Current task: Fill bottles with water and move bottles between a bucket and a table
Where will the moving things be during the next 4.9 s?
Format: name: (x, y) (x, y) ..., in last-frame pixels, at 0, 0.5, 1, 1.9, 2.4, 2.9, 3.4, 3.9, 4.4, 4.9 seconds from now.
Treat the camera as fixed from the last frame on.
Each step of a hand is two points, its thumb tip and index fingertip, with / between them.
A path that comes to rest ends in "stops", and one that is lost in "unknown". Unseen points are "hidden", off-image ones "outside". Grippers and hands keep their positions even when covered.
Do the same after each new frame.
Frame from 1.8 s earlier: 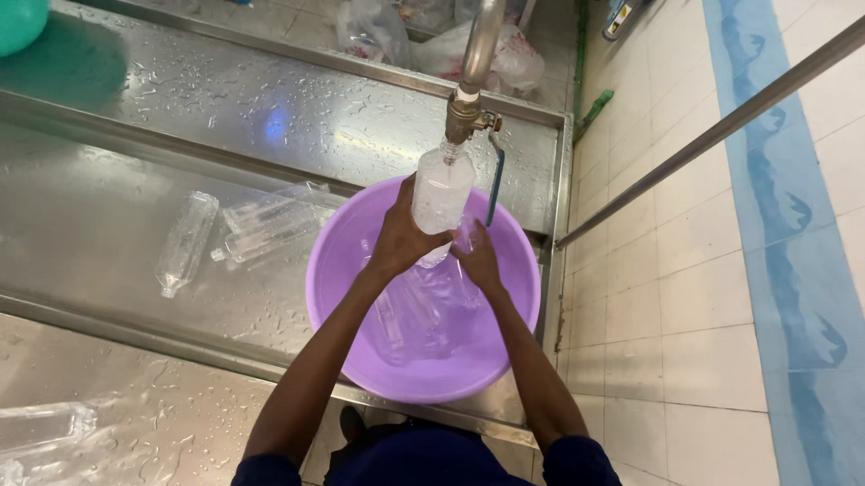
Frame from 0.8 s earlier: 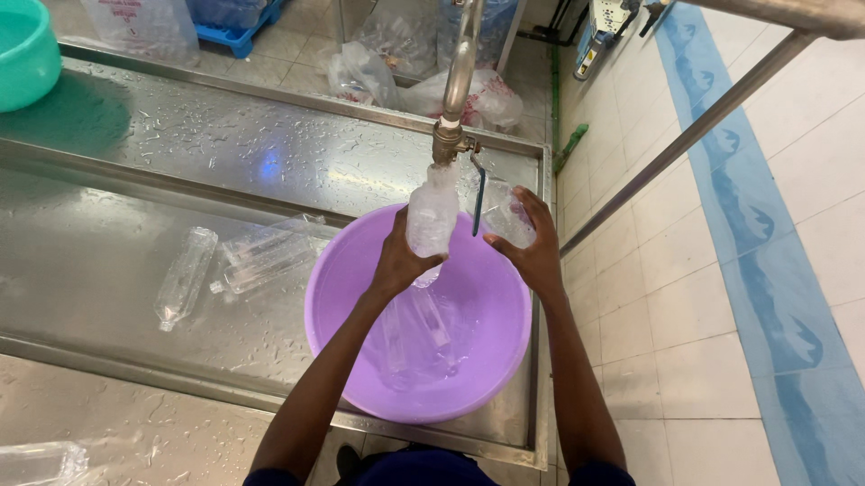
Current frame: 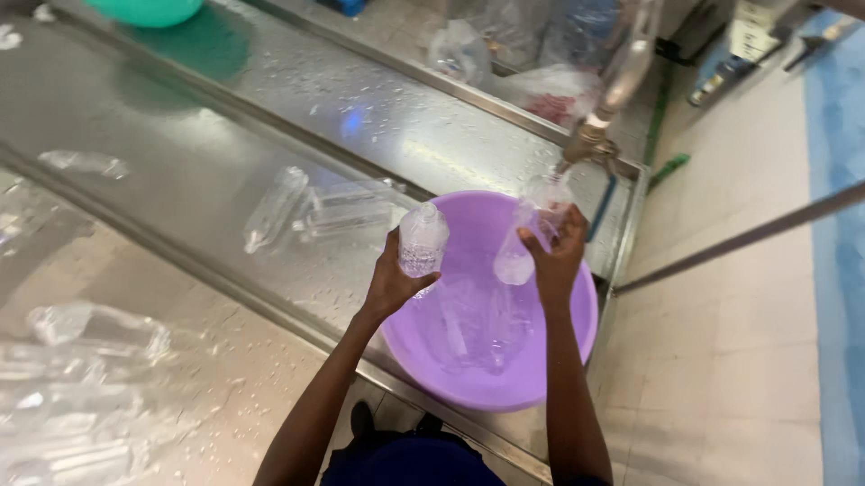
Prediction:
clear plastic bottle: (422, 246) (197, 349) (120, 364) stops
clear plastic bottle: (532, 229) (520, 224) (520, 220) (519, 212) (520, 214) (522, 223) (520, 221) (524, 220) (522, 220) (526, 206)
clear plastic bottle: (354, 197) (354, 197) (354, 197) (354, 197) (354, 197) (357, 191) (468, 240) (507, 238) (551, 235) (602, 231)
clear plastic bottle: (349, 220) (349, 220) (349, 220) (349, 220) (362, 221) (472, 337) (472, 337) (472, 337) hidden hidden
clear plastic bottle: (276, 209) (276, 209) (276, 209) (422, 237) (439, 273) hidden hidden hidden hidden hidden
left hand: (438, 284)/(404, 233) (242, 344)/(173, 350) (174, 363)/(116, 402) (396, 278)/(382, 253) (348, 242)/(331, 211) (351, 206)/(350, 157) (467, 273)/(434, 239) (542, 256)/(515, 192) (543, 253)/(512, 193) (545, 247)/(502, 194)
right hand: (516, 241)/(568, 214) (521, 227)/(561, 218) (523, 228)/(564, 211) (514, 223)/(569, 209) (515, 226)/(571, 212) (512, 236)/(566, 220) (508, 235)/(560, 212) (542, 229)/(546, 216) (523, 340)/(496, 310) (580, 250)/(625, 205)

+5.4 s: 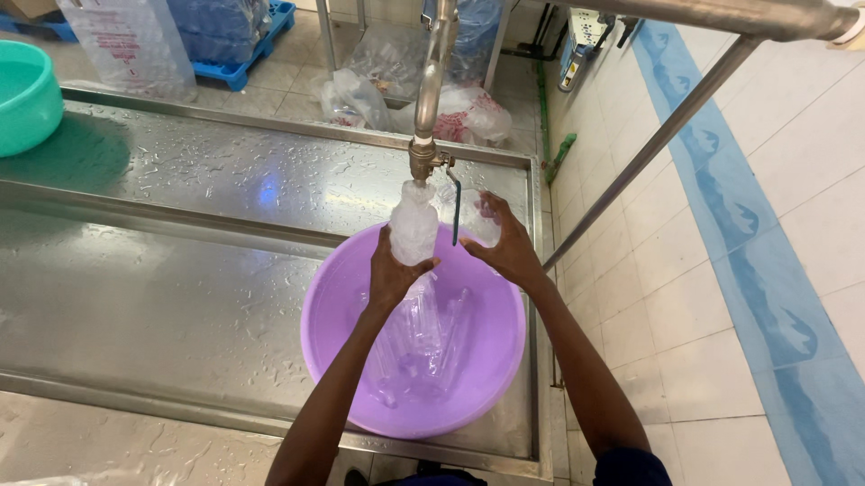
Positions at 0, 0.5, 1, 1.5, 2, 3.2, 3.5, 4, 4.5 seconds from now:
clear plastic bottle: (414, 229) (390, 262) (313, 290) (142, 413) outside outside hidden hidden hidden
clear plastic bottle: (478, 223) (471, 255) (424, 253) (407, 249) (407, 252) (408, 242) (414, 238) stops
left hand: (443, 267)/(396, 227) (420, 287)/(376, 249) (349, 310)/(294, 277) (193, 407)/(121, 413) outside outside (263, 389)/(233, 385) (451, 262)/(405, 214) (447, 263)/(393, 215)
right hand: (459, 250)/(483, 199) (446, 261)/(468, 213) (414, 257)/(445, 214) (416, 243)/(445, 216) (418, 234)/(445, 213) (415, 240)/(444, 209) (412, 244)/(444, 211) (423, 243)/(445, 209) (412, 285)/(441, 265)

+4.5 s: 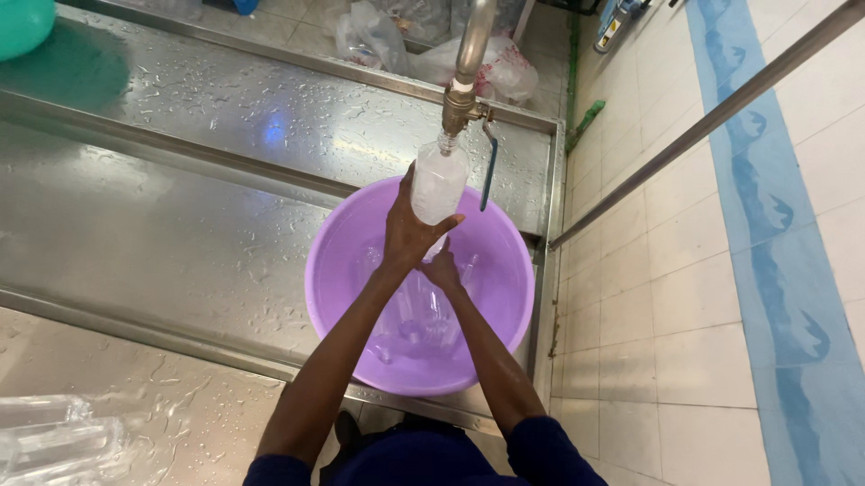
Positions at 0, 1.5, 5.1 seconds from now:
clear plastic bottle: (438, 192) (445, 172) hidden
clear plastic bottle: hidden (511, 294) (448, 205)
left hand: (465, 225)/(412, 166) (452, 226)/(424, 163) (278, 336)/(234, 338)
right hand: (422, 243)/(453, 226) (463, 293)/(520, 277) (430, 209)/(472, 169)

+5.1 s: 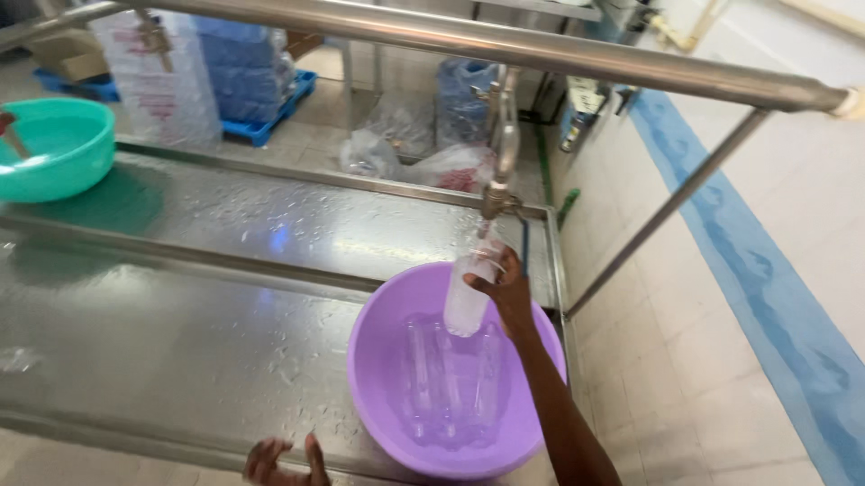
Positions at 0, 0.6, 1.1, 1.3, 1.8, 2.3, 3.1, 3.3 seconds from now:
clear plastic bottle: (473, 286) (471, 287) (470, 286) (466, 277) (472, 276) (470, 281) (457, 299) (431, 322)
clear plastic bottle: (487, 378) (487, 378) (487, 378) (481, 365) (508, 403) (534, 361) (539, 291) (502, 278)
left hand: (335, 423)/(297, 426) (500, 306)/(462, 260) (498, 305)/(460, 267) (494, 302)/(456, 263) (497, 299)/(465, 266) (496, 303)/(462, 268) (484, 329)/(451, 291) (458, 346)/(421, 310)
right hand: (465, 288)/(495, 253) (506, 271)/(497, 248) (466, 352)/(501, 328) (500, 334)/(492, 334) (521, 402)/(484, 396) (532, 370)/(564, 340) (505, 309)/(530, 262) (485, 306)/(512, 262)

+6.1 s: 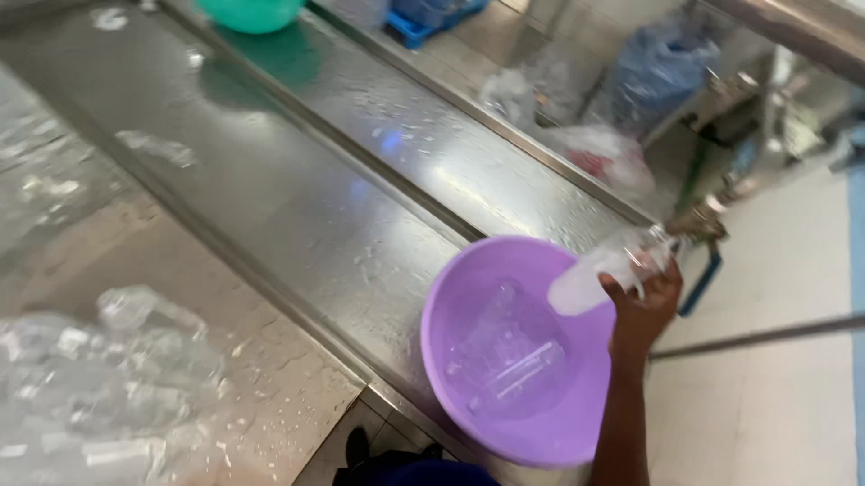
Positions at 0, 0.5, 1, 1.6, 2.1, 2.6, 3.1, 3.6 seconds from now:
clear plastic bottle: (608, 273) (601, 282) (616, 286) (622, 279) (624, 279) (624, 282) (603, 290) (546, 292)
clear plastic bottle: (520, 375) (520, 375) (520, 375) (569, 365) (737, 373) (731, 337) (710, 332) (640, 317)
right hand: (597, 284)/(670, 265) (595, 292)/(661, 265) (626, 309)/(650, 285) (543, 392)/(529, 362) (696, 395)/(692, 352) (672, 363)/(738, 333) (643, 343)/(700, 309) (599, 316)/(652, 294)

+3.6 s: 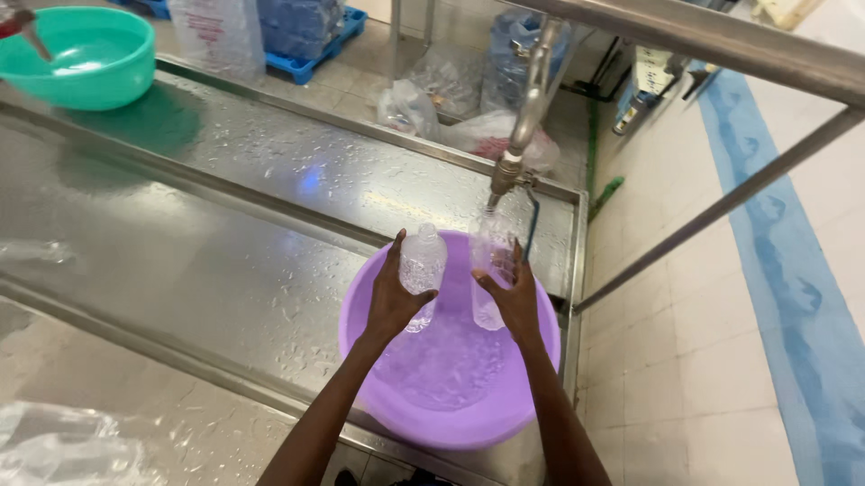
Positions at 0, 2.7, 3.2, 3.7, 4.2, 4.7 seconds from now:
clear plastic bottle: (492, 270) (462, 252) (471, 240) (470, 236) (475, 241) (479, 242)
clear plastic bottle: (410, 325) (410, 325) (410, 325) (410, 325) (470, 330) (582, 275)
left hand: (437, 303)/(402, 234) outside (484, 283)/(440, 216) (481, 279)/(454, 225) (482, 285)/(458, 235) (487, 284)/(462, 238)
right hand: (473, 281)/(520, 247) (452, 266)/(489, 227) (452, 266)/(485, 230) (425, 359)/(396, 348) (482, 349)/(454, 319) (560, 299)/(538, 270)

